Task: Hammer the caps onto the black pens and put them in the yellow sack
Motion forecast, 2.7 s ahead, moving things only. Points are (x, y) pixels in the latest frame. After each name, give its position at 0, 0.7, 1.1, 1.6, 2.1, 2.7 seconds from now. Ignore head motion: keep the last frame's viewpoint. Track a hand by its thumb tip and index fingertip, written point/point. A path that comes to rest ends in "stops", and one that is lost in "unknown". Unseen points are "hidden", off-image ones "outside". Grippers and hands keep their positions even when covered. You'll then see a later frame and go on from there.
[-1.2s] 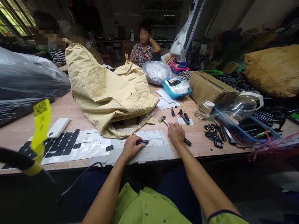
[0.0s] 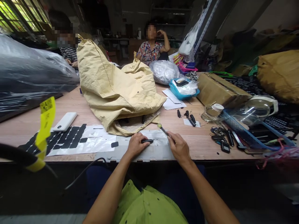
small hammer with yellow tip and black handle: (167, 134) (171, 126) (172, 126) (170, 126) (171, 126) (176, 126)
black pen: (147, 141) (157, 179) hidden hidden hidden hidden
black pen: hidden hidden hidden hidden (146, 135) (148, 142)
left hand: (148, 143)/(148, 141) (155, 177)/(156, 175) (148, 183)/(151, 177) (140, 121)/(138, 121) (144, 137)/(144, 136) (146, 144)/(147, 141)
right hand: (169, 137)/(164, 132) (172, 128)/(171, 124) (172, 128)/(171, 124) (172, 128)/(170, 124) (172, 128)/(171, 125) (175, 129)/(172, 124)

